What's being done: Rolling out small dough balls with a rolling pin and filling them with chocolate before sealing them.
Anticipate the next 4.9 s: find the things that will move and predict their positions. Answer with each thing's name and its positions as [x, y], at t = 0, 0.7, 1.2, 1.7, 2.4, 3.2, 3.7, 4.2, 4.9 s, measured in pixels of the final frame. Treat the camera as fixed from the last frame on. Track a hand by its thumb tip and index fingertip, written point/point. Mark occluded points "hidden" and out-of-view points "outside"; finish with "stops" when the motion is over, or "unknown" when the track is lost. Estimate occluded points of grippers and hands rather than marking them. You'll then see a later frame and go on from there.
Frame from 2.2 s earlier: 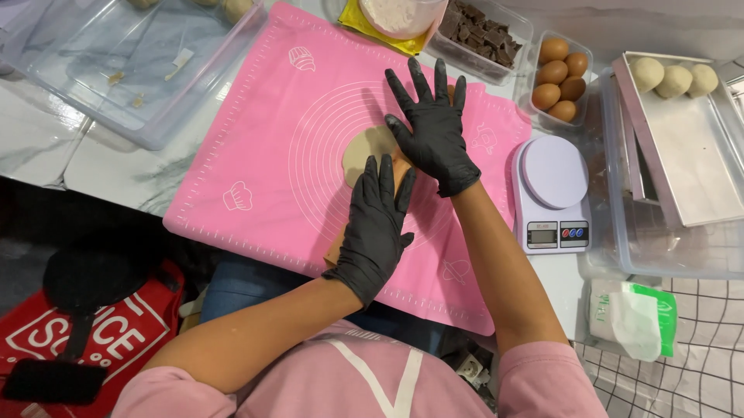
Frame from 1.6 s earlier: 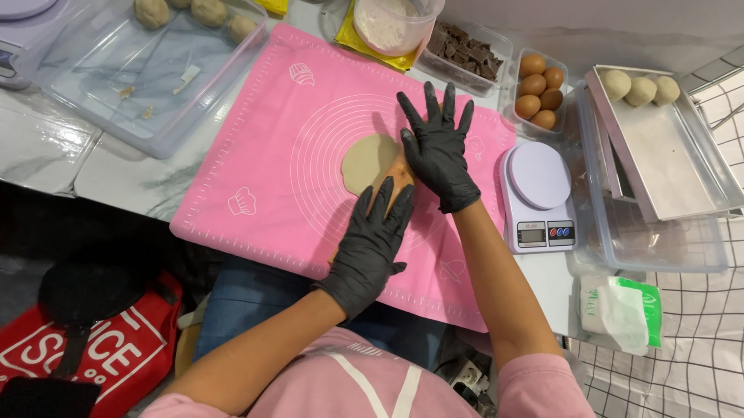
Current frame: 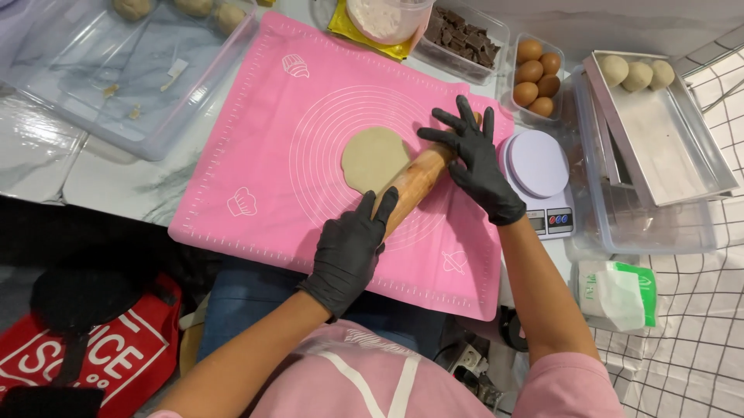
wooden rolling pin: [414, 185] [353, 162] [343, 126] [347, 117] [342, 148] [375, 158] [396, 161] [412, 134] [385, 159]
left hand: [386, 246]/[395, 192] [337, 188]/[353, 144] [346, 111]/[332, 79] [345, 138]/[351, 81] [345, 142]/[327, 99] [345, 167]/[371, 123] [401, 140]/[397, 114] [419, 68]/[408, 77] [358, 162]/[374, 108]
right hand: [446, 164]/[420, 132] [402, 168]/[394, 118] [369, 77]/[369, 52] [384, 130]/[383, 82] [343, 114]/[332, 84] [402, 197]/[413, 143] [392, 182]/[412, 131] [435, 119]/[446, 104] [398, 181]/[395, 133]

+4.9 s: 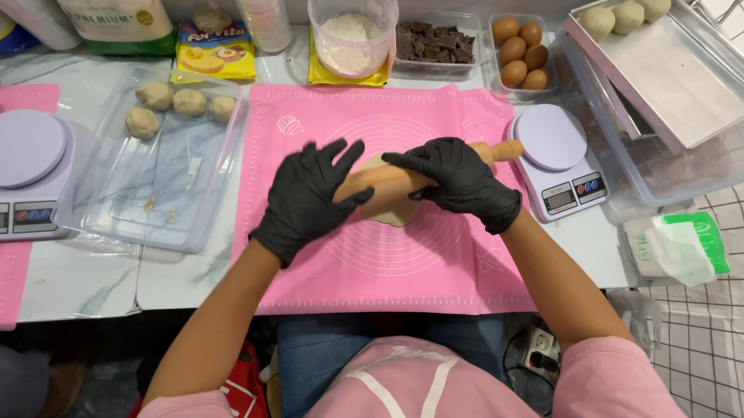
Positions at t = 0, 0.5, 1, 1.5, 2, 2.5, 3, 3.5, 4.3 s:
wooden rolling pin: [389, 181] [381, 184] [379, 183] [414, 201] [363, 185] [418, 199] [374, 198] [397, 194] [354, 185]
left hand: [365, 192]/[364, 141] [345, 212]/[336, 177] [345, 211]/[332, 181] [414, 281]/[402, 229] [337, 235]/[318, 192] [434, 307]/[425, 248] [364, 270]/[343, 225] [407, 305]/[392, 248] [355, 271]/[313, 226]
right hand: [408, 196]/[391, 154] [373, 177]/[354, 140] [364, 165]/[344, 129] [428, 197]/[414, 158] [325, 154]/[306, 122] [430, 196]/[418, 161] [333, 188]/[321, 141] [388, 195]/[364, 171] [296, 175]/[285, 137]

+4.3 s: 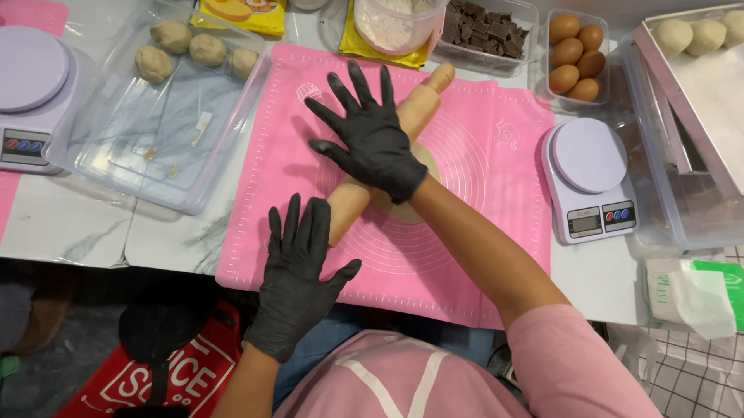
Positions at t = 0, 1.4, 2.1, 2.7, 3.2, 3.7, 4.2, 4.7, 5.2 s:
wooden rolling pin: [373, 165] [427, 180] [449, 155] [513, 186] [538, 180] [539, 180] [345, 149] [316, 85] [310, 76]
left hand: [358, 257]/[322, 202] [428, 142]/[428, 101] [414, 85]/[423, 49] [418, 190]/[430, 153] [414, 174]/[418, 139] [402, 135]/[412, 115] [232, 184]/[251, 171] [295, 233]/[289, 199] [389, 194]/[385, 150]
right hand: [312, 143]/[306, 99] [417, 224]/[424, 167] [427, 189]/[438, 135] [480, 188]/[530, 143] [514, 176]/[545, 126] [509, 177]/[552, 117] [316, 131]/[338, 72] [298, 63]/[324, 16] [480, 61]/[476, 51]

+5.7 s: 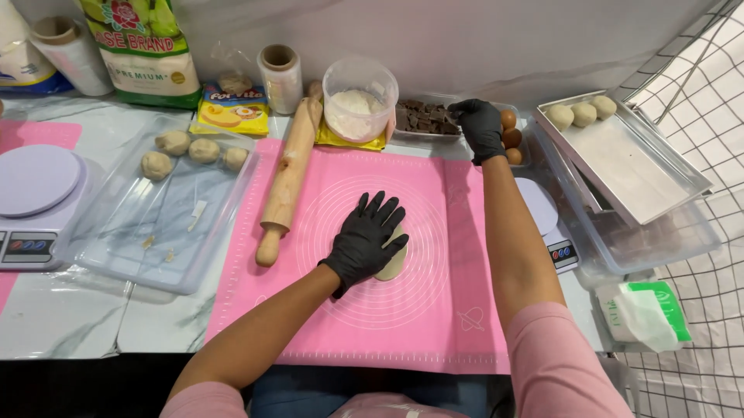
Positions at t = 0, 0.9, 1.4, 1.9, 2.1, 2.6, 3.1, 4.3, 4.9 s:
flattened dough piece: [384, 246] [384, 246] [384, 246] [378, 245] [376, 247] [377, 246] [378, 244] [372, 252] [372, 256]
small chocolate chunk: hidden hidden hidden [394, 204] [382, 237] [377, 240] [377, 240] hidden hidden
left hand: [405, 241]/[403, 212] [391, 236]/[385, 197] [386, 228]/[383, 207] [369, 213]/[370, 199] [366, 213]/[368, 197] [373, 211]/[369, 201] [374, 215]/[370, 212] [374, 235]/[368, 225] [359, 247]/[348, 239]
right hand: [457, 113]/[450, 107] [421, 111]/[420, 102] [431, 107]/[437, 99] [396, 200]/[391, 193] [381, 238]/[381, 232] [391, 212]/[390, 208] [385, 218]/[383, 200] [388, 256]/[385, 254] [390, 272]/[383, 270]

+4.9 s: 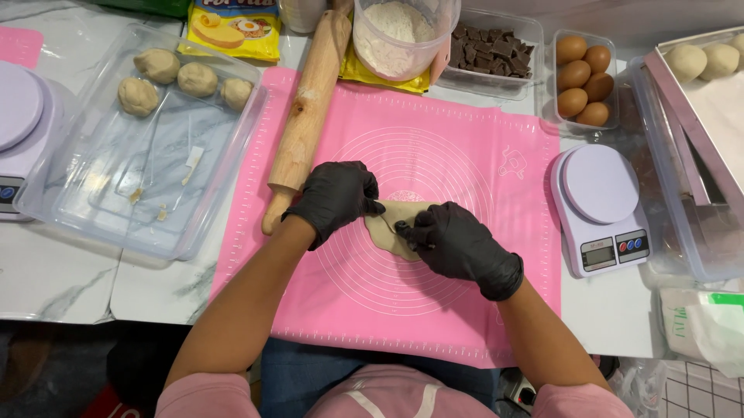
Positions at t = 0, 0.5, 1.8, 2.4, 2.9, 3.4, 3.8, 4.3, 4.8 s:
left hand: [381, 212]/[369, 200] [389, 208]/[376, 200] [411, 241]/[404, 204] [421, 215]/[420, 207] [406, 218]/[397, 194] [378, 240]/[364, 225] [380, 250]/[371, 233] [405, 247]/[398, 226] [412, 241]/[410, 206]
right hand: [416, 247]/[408, 244] [396, 231]/[413, 211] [435, 214]/[437, 203] [435, 229]/[440, 219] [427, 238]/[424, 237] [417, 234]/[422, 225] [415, 237]/[423, 227] [418, 239]/[424, 227] [445, 221]/[452, 213]

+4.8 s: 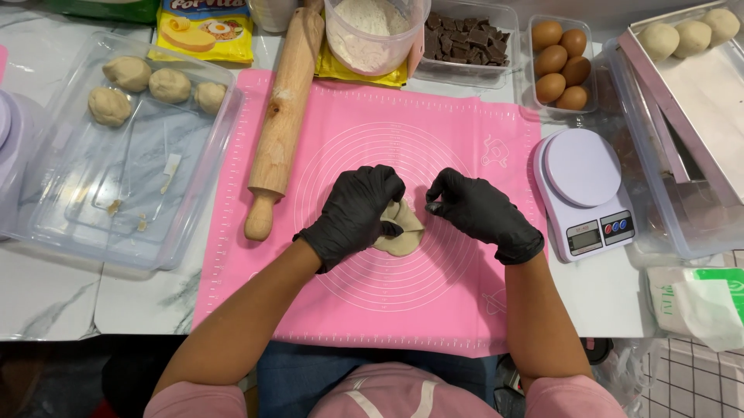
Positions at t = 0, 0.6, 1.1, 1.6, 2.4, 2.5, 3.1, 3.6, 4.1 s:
flattened dough piece: [398, 228] [396, 226] [394, 226] [391, 224] [395, 225] [397, 224] [397, 224] [394, 223] [386, 217]
left hand: [400, 236]/[395, 201] [406, 230]/[392, 190] [405, 232]/[394, 198] [382, 229]/[380, 190] [383, 236]/[379, 215] [384, 235]/[380, 211] [397, 235]/[392, 200] [396, 224]/[390, 191] [392, 230]/[386, 188]
right hand: [430, 214]/[436, 205] [418, 237]/[426, 228] [418, 232]/[409, 231] [398, 230]/[398, 220] [392, 233]/[404, 193] [393, 235]/[404, 193] [423, 231]/[427, 213] [414, 251]/[415, 239] [398, 225]/[402, 217]

